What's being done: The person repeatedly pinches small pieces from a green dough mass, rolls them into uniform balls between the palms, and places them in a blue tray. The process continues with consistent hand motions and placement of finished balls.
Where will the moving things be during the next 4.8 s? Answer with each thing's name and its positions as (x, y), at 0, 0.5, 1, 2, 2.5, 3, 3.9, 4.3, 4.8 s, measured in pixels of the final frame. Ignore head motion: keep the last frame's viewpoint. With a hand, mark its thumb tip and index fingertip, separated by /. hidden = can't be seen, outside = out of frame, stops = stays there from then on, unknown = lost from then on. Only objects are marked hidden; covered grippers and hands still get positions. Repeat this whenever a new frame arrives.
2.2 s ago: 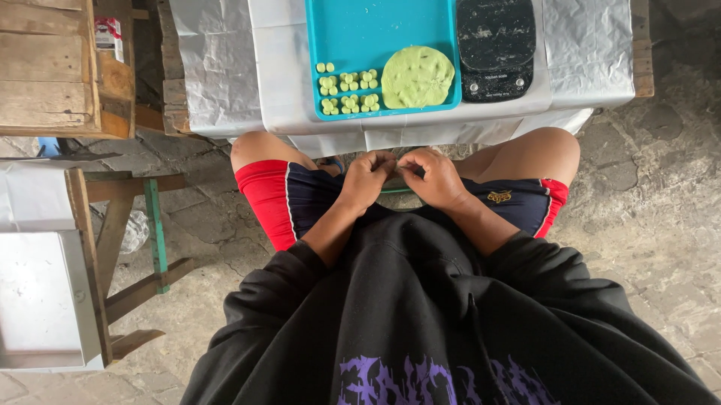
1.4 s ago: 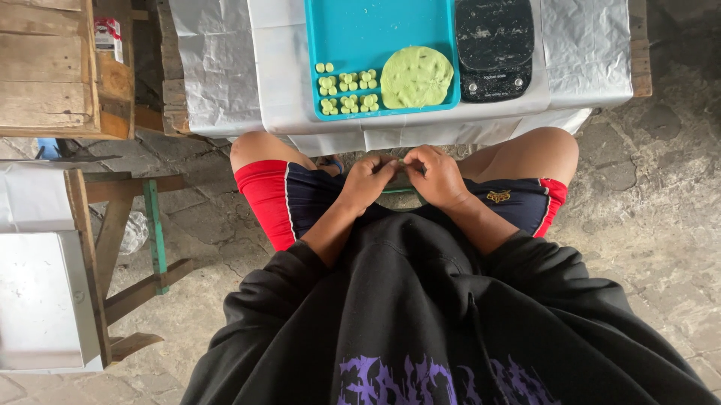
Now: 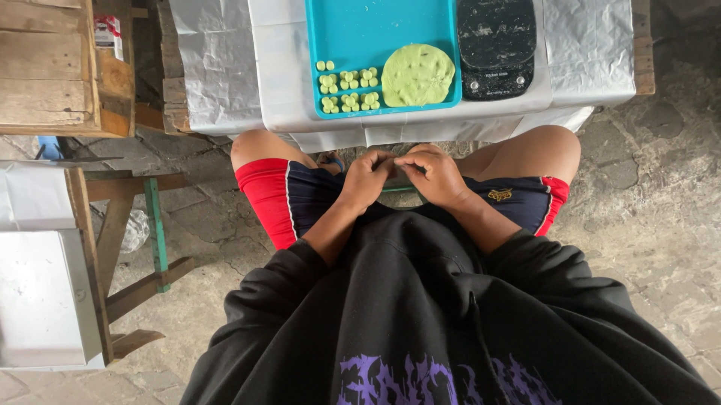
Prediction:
right hand: (401, 165)/(398, 161) (402, 167)/(401, 159) (401, 162)/(397, 156) (402, 161)/(393, 153) (401, 167)/(399, 158) (403, 162)/(404, 154) (400, 164)/(398, 158) (400, 166)/(400, 155) (406, 163)/(411, 146)

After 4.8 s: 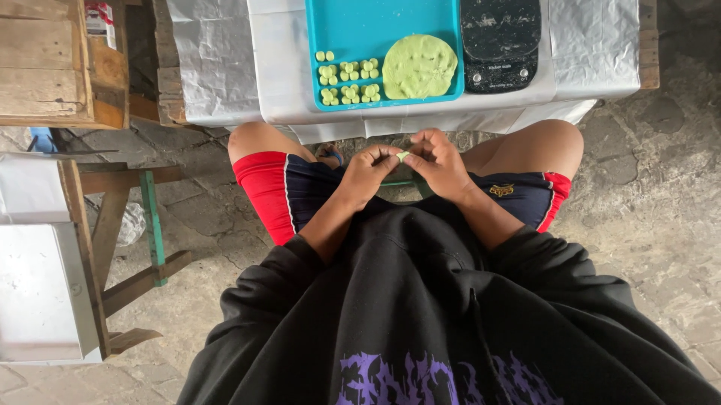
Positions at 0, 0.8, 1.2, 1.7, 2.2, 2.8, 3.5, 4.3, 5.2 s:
right hand: (408, 158)/(413, 140) (406, 153)/(407, 146) (404, 160)/(395, 143) (404, 154)/(404, 138) (407, 155)/(403, 150) (403, 155)/(406, 150) (399, 160)/(400, 152) (403, 157)/(403, 144) (392, 163)/(388, 156)

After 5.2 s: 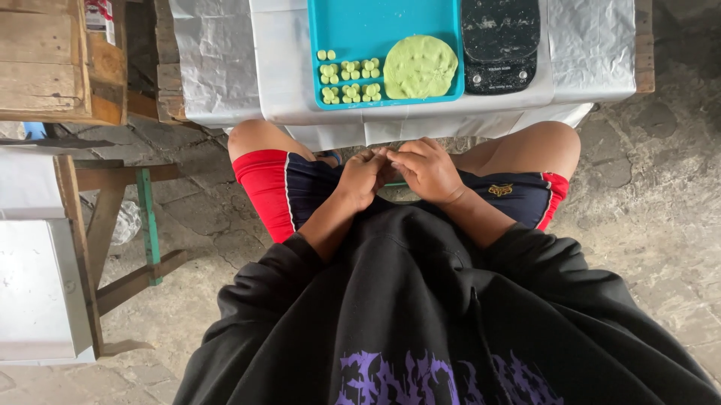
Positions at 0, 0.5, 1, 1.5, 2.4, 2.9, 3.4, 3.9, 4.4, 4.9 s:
left hand: (387, 148)/(393, 149) (396, 152)/(395, 140) (399, 158)/(400, 139) (396, 150)/(398, 144) (397, 149)/(401, 150) (360, 127)/(410, 127) (346, 138)/(408, 103) (366, 266)/(385, 125) (355, 132)/(408, 98) (357, 200)/(375, 107)
right hand: (392, 161)/(389, 154) (401, 157)/(398, 149) (407, 153)/(410, 150) (400, 155)/(402, 147) (401, 160)/(401, 142) (380, 189)/(385, 174) (368, 245)/(378, 148) (374, 243)/(390, 137) (358, 248)/(366, 130) (373, 217)/(381, 113)

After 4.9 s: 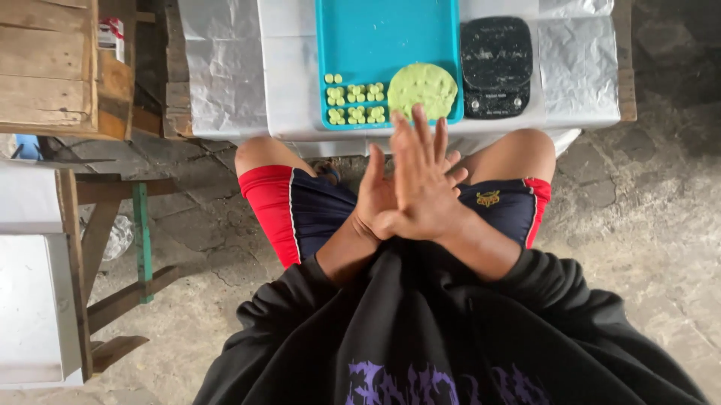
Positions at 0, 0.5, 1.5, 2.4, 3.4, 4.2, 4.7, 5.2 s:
small green dough ball: hidden hidden hidden (369, 176) (345, 69) stops
left hand: (377, 219)/(397, 132) (367, 143)/(439, 129) (355, 162)/(407, 121) (313, 134)/(388, 111) (412, 148)/(417, 154) (412, 155)/(411, 151) (408, 151)/(406, 144) (440, 132)/(438, 110)
right hand: (391, 235)/(401, 138) (348, 247)/(349, 163) (359, 270)/(355, 190) (371, 168)/(372, 93) (345, 74)/(349, 66) (350, 70)/(350, 73) (386, 33)/(390, 30) (453, 107)/(463, 88)

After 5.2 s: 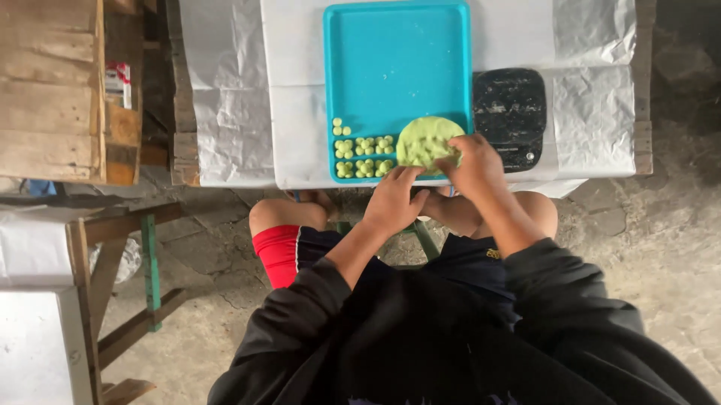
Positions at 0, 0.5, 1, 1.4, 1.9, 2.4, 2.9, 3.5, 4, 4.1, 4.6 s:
small green dough piece: hidden hidden hidden hidden (461, 171) (456, 168) (494, 153) (455, 190) hidden hidden hidden
left hand: (426, 191)/(425, 167) (440, 175)/(445, 143) (434, 170)/(444, 145) (433, 171)/(441, 143) (438, 172)/(443, 145) (438, 170)/(446, 143) (442, 170)/(430, 132) (451, 199)/(440, 174) (405, 229)/(416, 227) (406, 233)/(417, 230) (410, 236)/(411, 233)
right hand: (440, 162)/(451, 144) (448, 163)/(447, 154) (449, 170)/(449, 151) (458, 180)/(463, 161) (460, 172)/(457, 167) (454, 169)/(450, 162) (492, 160)/(501, 144) (458, 197)/(454, 168) (420, 238)/(418, 228) (417, 241)/(415, 232) (413, 242)/(412, 237)

